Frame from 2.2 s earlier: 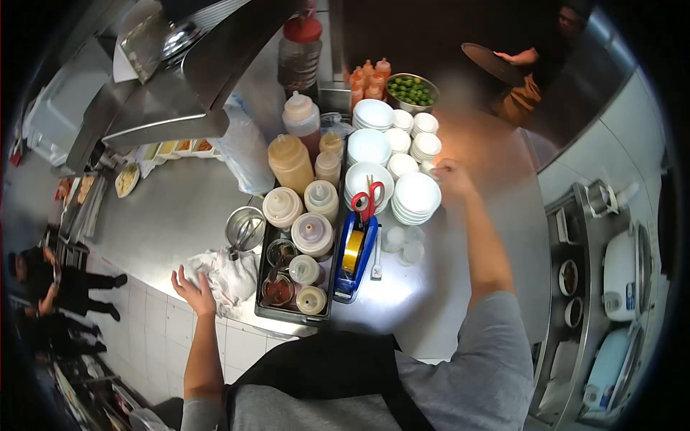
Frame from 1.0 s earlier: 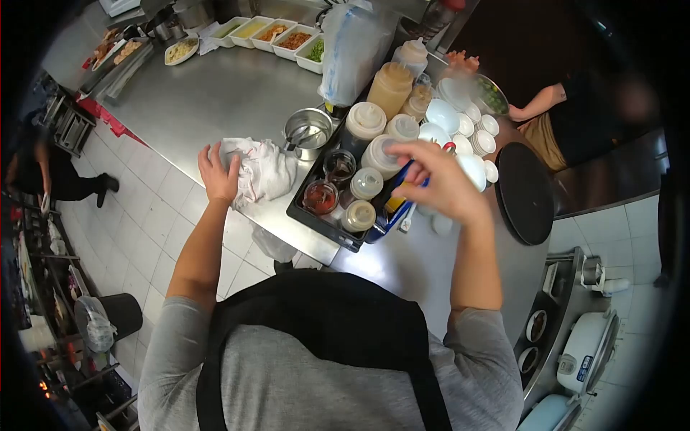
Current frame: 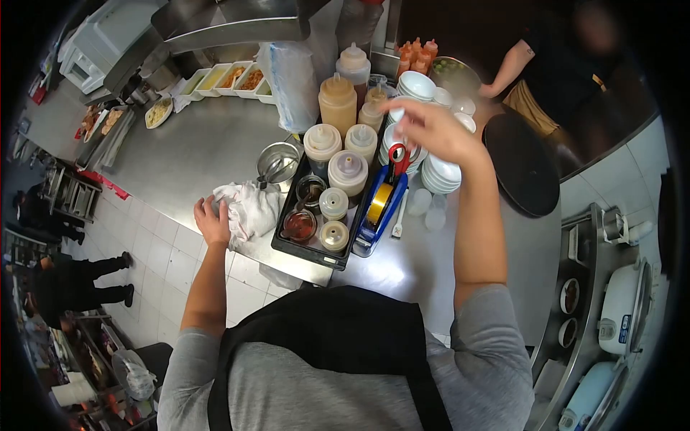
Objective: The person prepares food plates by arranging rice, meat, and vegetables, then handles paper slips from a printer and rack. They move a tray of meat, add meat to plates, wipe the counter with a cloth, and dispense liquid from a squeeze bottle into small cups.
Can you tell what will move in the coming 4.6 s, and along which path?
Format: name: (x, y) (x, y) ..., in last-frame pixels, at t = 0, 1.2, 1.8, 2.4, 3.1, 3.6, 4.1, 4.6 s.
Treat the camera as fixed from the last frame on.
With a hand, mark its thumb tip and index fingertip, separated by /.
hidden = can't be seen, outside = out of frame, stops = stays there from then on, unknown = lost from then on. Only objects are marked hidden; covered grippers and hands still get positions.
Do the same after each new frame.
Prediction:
translucent squeeze bottle of pale yellow liquid: (361, 142) (468, 209) (489, 256) (489, 237) (505, 175) (510, 165) stops
left hand: (223, 204)/(212, 197) (221, 207)/(202, 200) (222, 209)/(203, 200) (252, 216)/(240, 202) (261, 215)/(245, 202) (261, 215)/(244, 203) unknown
right hand: (402, 131)/(384, 115) (496, 247)/(581, 155) (494, 255)/(527, 248) (471, 235)/(507, 232) (498, 179)/(506, 164) (505, 161)/(505, 155) stops

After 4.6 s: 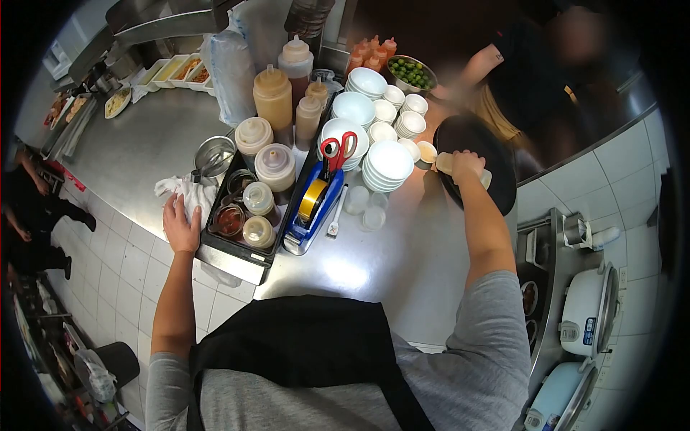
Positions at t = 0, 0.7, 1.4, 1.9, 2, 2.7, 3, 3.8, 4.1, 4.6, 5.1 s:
translucent squeeze bottle of pale yellow liquid: (461, 170) (451, 154) (296, 120) (296, 137) stops
left hand: (196, 209)/(181, 196) (164, 182)/(160, 175) (233, 72)/(233, 71) (235, 60)/(235, 60) (228, 52)/(230, 52) (183, 130)/(192, 125) (382, 125)/(387, 121) (435, 144)/(434, 139) (436, 144)/(437, 143) (436, 147)/(435, 145) (438, 164)/(446, 154)
right hand: (458, 165)/(458, 158) (446, 142)/(457, 140) (272, 128)/(301, 100) (282, 156)/(305, 126) (300, 177)/(320, 149) (384, 260)/(389, 252) (402, 302)/(407, 295) (417, 317)/(422, 312) stops

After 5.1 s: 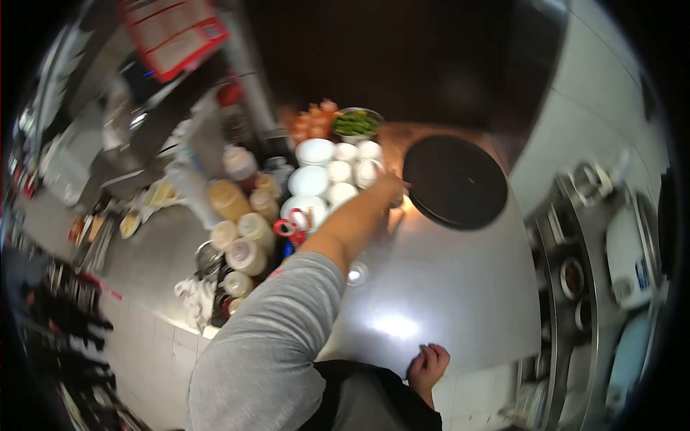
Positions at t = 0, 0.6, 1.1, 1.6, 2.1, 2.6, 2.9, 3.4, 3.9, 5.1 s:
white printed paper slips: hidden hidden hidden hidden hidden (152, 27) (142, 31) (159, 27) (149, 23) (74, 298)
left hand: (401, 198)/(407, 184) (174, 305)/(165, 298) (188, 318)/(188, 303) (183, 316)/(183, 301) (183, 316)/(182, 300) (183, 311)/(181, 302) (193, 312)/(193, 302) (170, 363)/(160, 355) (151, 364)/(146, 359) (71, 297)/(76, 288)
right hand: (425, 355)/(425, 347) (440, 317)/(447, 302) (39, 153)/(31, 159) unknown

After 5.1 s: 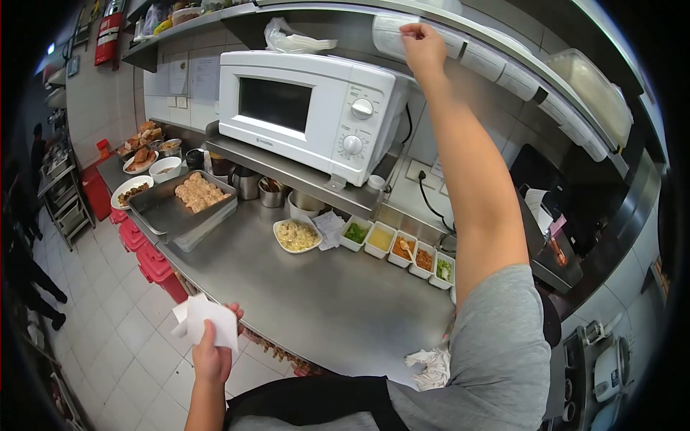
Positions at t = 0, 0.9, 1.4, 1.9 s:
white printed paper slips: (207, 321) (179, 306) (166, 329) (156, 348)
left hand: (205, 318)/(222, 304) (177, 300)/(195, 290) (163, 323)/(180, 311) (152, 342)/(167, 328)
right hand: (405, 40)/(401, 33) (500, 69)/(497, 52) (454, 53)/(451, 35) (439, 48)/(436, 26)

